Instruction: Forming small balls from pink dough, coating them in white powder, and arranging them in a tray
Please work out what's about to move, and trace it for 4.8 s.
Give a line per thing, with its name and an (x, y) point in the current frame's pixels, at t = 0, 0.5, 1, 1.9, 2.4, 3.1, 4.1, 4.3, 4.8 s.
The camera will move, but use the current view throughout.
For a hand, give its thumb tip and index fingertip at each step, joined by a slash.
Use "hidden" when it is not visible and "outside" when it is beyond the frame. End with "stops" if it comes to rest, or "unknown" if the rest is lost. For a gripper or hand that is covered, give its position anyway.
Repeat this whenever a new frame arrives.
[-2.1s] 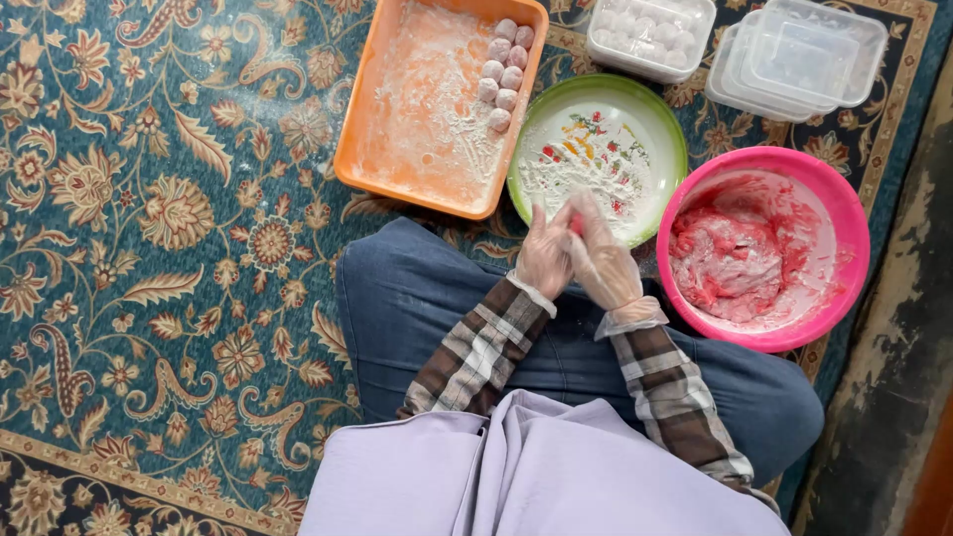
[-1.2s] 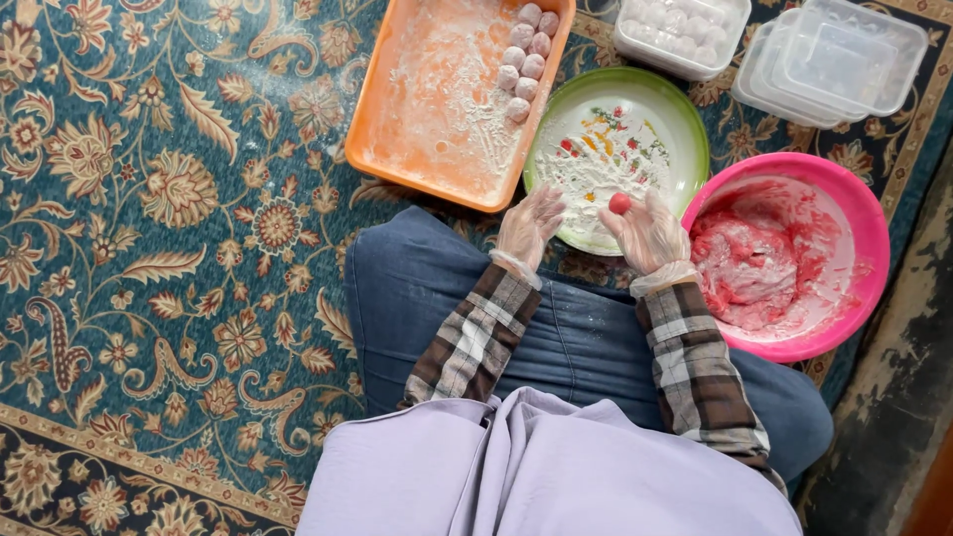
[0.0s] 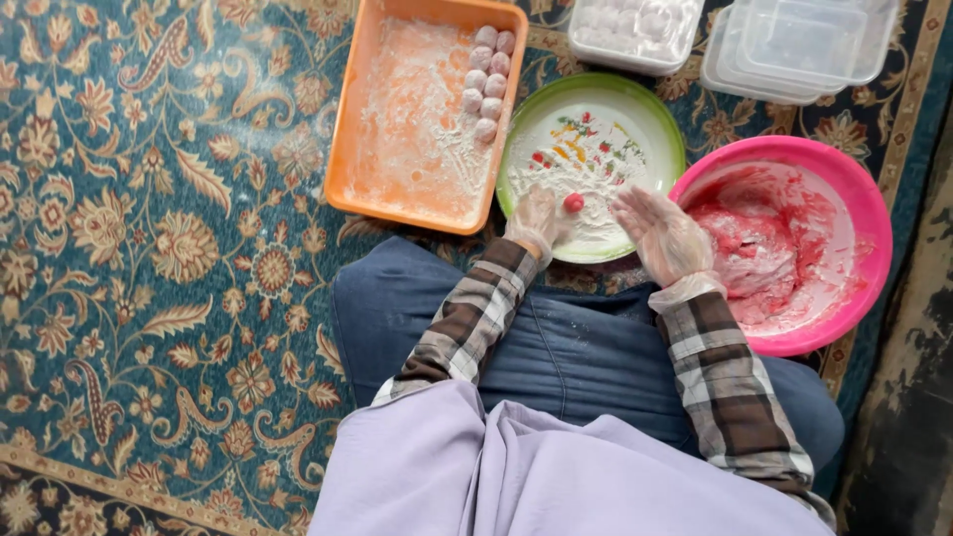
left hand: (561, 222)/(552, 205) (586, 213)/(591, 199) (589, 208)/(574, 189) (583, 220)/(573, 206) (574, 206)/(568, 195) (598, 191)/(596, 194) (586, 208)/(575, 192) (581, 203)/(573, 197) (563, 192)/(560, 180)

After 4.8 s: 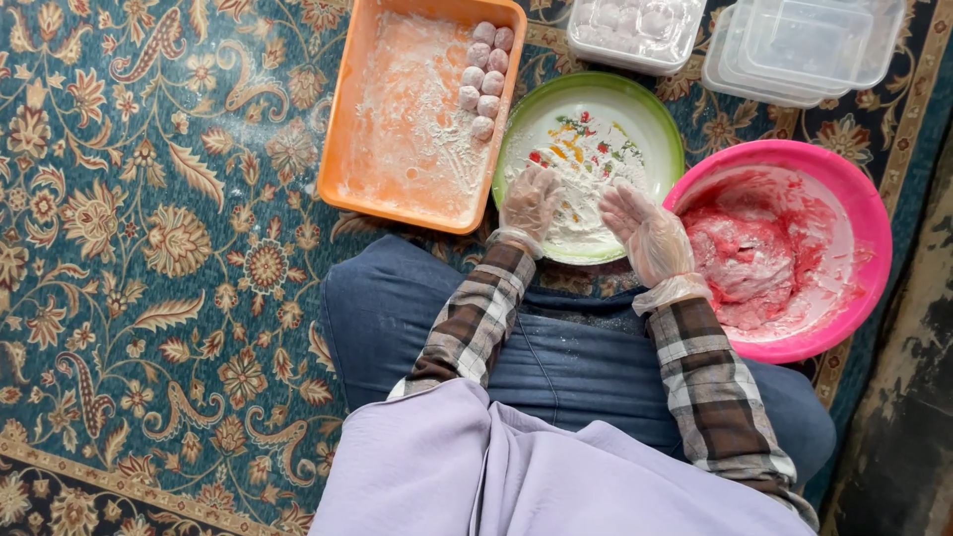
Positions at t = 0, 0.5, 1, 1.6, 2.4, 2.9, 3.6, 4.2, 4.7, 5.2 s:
small pink dough ball: hidden (541, 192) (545, 191) (505, 162) (453, 121) (468, 118) (471, 117) (460, 116) stops
left hand: (558, 192)/(555, 179) (555, 189)/(548, 185) (553, 199)/(546, 188) (568, 212)/(556, 200) (476, 119)/(470, 119) (476, 114)/(469, 110) (478, 116)/(472, 116) (482, 130)/(463, 123) (723, 263)/(711, 232) (682, 224)/(675, 224)
right hand: (630, 193)/(616, 186) (629, 192)/(615, 186) (629, 194)/(616, 186) (626, 196)/(613, 188) (625, 195)/(610, 187) (617, 192)/(602, 184) (613, 194)/(597, 185) (633, 188)/(625, 181) (911, 250)/(899, 237) (784, 219)/(776, 220)

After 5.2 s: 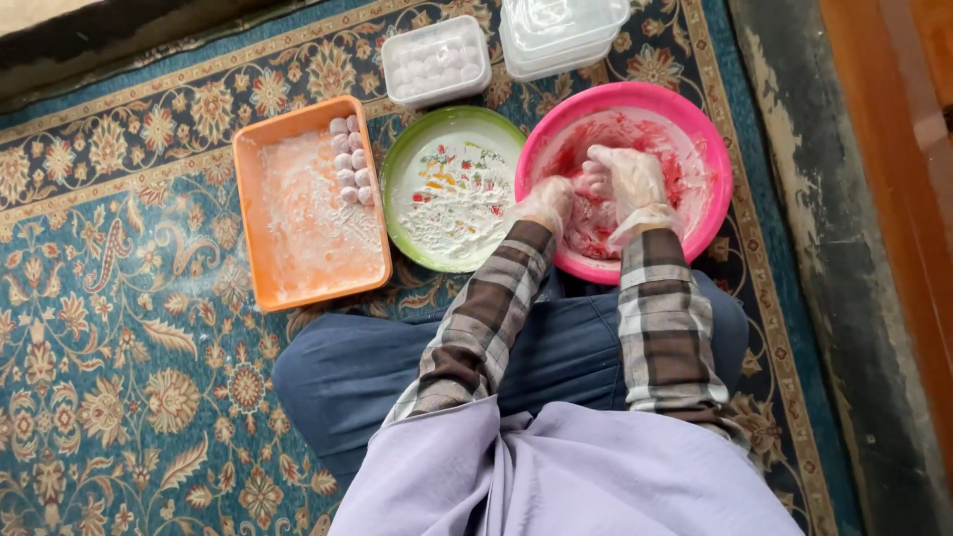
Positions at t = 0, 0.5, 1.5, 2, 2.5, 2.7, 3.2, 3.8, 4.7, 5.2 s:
stretchy piece of pink dough: hidden hidden hidden hidden hidden hidden (559, 191) (536, 154) (507, 212) (503, 214)
left hand: (567, 190)/(565, 193) (569, 218)/(564, 213) (576, 192)/(562, 188) (580, 197)/(570, 194) (575, 205)/(569, 198) (577, 207)/(570, 198) (574, 194)/(569, 189) (549, 161)/(547, 145) (515, 210)/(510, 204) (490, 210)/(488, 210)
right hand: (590, 148)/(592, 152) (605, 161)/(585, 169) (612, 152)/(586, 164) (588, 167)/(592, 154) (603, 163)/(595, 154) (608, 159)/(593, 158) (575, 173)/(559, 175) (594, 140)/(573, 144) (501, 193)/(506, 196) (507, 200)/(512, 200)

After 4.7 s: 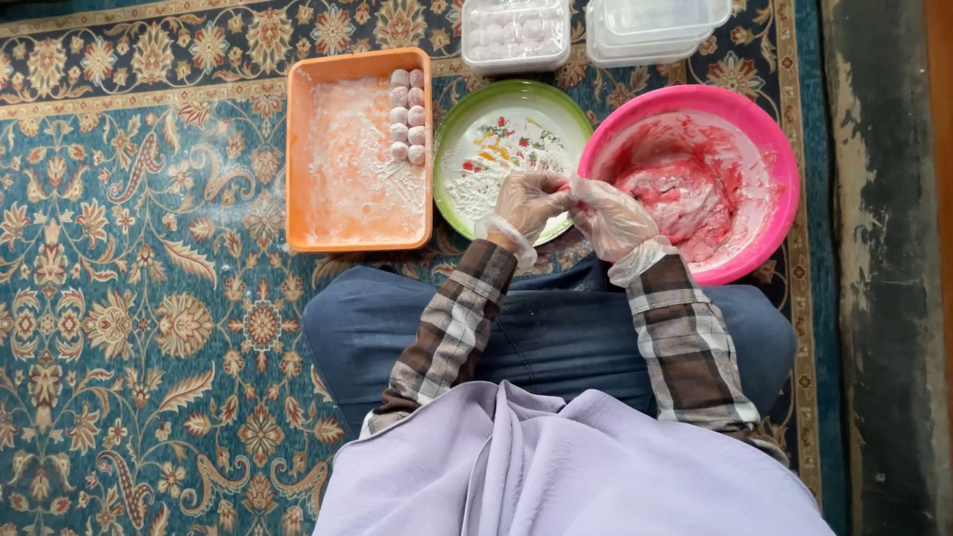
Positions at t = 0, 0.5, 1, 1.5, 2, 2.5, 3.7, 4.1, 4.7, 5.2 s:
stretchy piece of pink dough: (573, 195) (570, 197) (559, 193) (534, 196) (542, 210) (542, 209) (524, 203) (529, 210) (539, 208) (530, 206)
left hand: (584, 194)/(579, 188) (562, 190)/(556, 189) (563, 197)/(560, 190) (542, 198)/(536, 194) (547, 198)/(539, 214) (525, 196)/(519, 208) (533, 203)/(528, 193) (546, 218)/(537, 208) (532, 206)/(524, 204) (513, 205)/(507, 203)
right hand: (571, 175)/(573, 179) (576, 183)/(579, 184) (573, 174)/(573, 180) (543, 210)/(550, 170) (537, 204)/(545, 209) (559, 205)/(565, 198) (546, 188)/(536, 183) (543, 207)/(550, 208) (562, 195)/(572, 202) (564, 196)/(566, 194)

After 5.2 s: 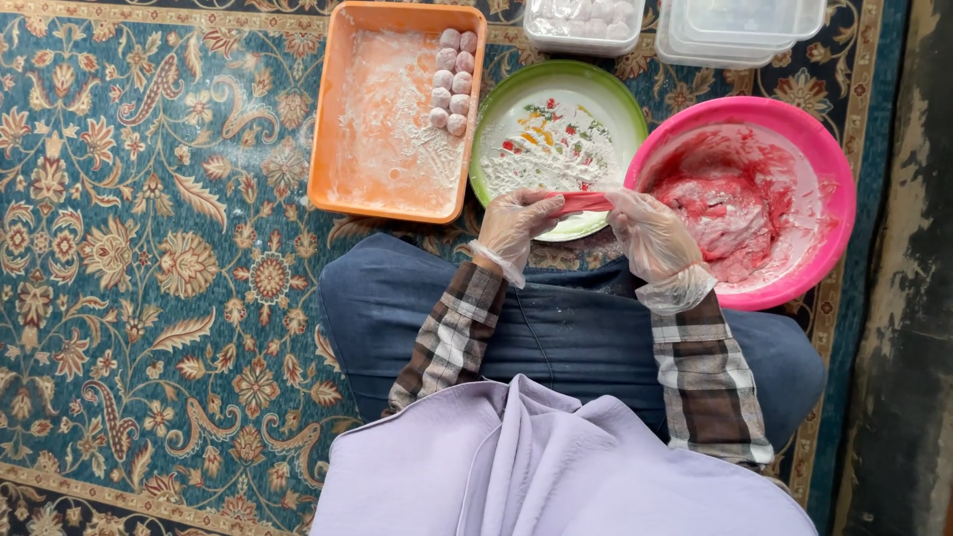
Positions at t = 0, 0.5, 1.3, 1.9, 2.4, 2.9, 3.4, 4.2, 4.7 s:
left hand: (566, 197)/(557, 194) (558, 192)/(546, 190) (578, 197)/(574, 187) (595, 207)/(586, 196) (567, 202)/(561, 197) (551, 198)/(545, 196) (560, 183)/(557, 180) (596, 219)/(590, 197) (582, 210)/(571, 199)
right hand: (620, 196)/(623, 195) (625, 185)/(630, 190) (634, 180)/(612, 174) (606, 204)/(611, 198) (620, 195)/(625, 191) (628, 195)/(631, 186) (650, 175)/(614, 175) (590, 202)/(592, 186) (607, 198)/(610, 196)

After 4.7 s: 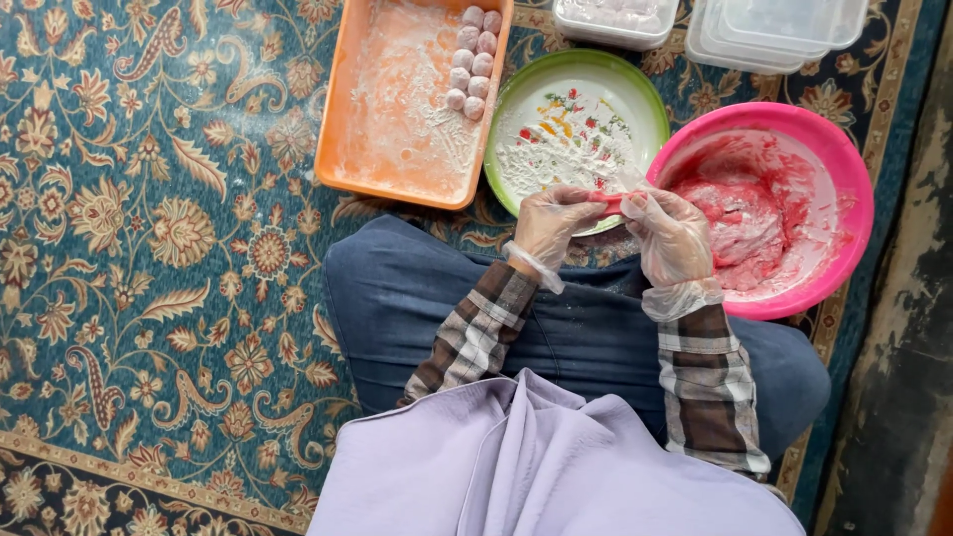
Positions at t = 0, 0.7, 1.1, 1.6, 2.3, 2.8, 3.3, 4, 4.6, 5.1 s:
stretchy piece of pink dough: (610, 201) (608, 198) (617, 183) (597, 194) (607, 206) (613, 208) (617, 205) (584, 192) (609, 211) (612, 213)
left hand: (609, 205)/(597, 193) (585, 195)/(574, 189) (599, 187)/(589, 173) (599, 199)/(592, 184) (623, 215)/(616, 200) (614, 212)/(603, 202) (593, 204)/(583, 196) (605, 194)/(593, 178) (638, 228)/(630, 205) (612, 217)/(601, 206)
right hand: (633, 195)/(636, 193) (653, 188)/(656, 189) (649, 182)/(632, 169) (665, 175)/(632, 173) (611, 203)/(614, 198) (636, 201)/(642, 195) (651, 195)/(657, 181) (628, 203)/(590, 185) (618, 208)/(622, 199) (631, 206)/(639, 201)

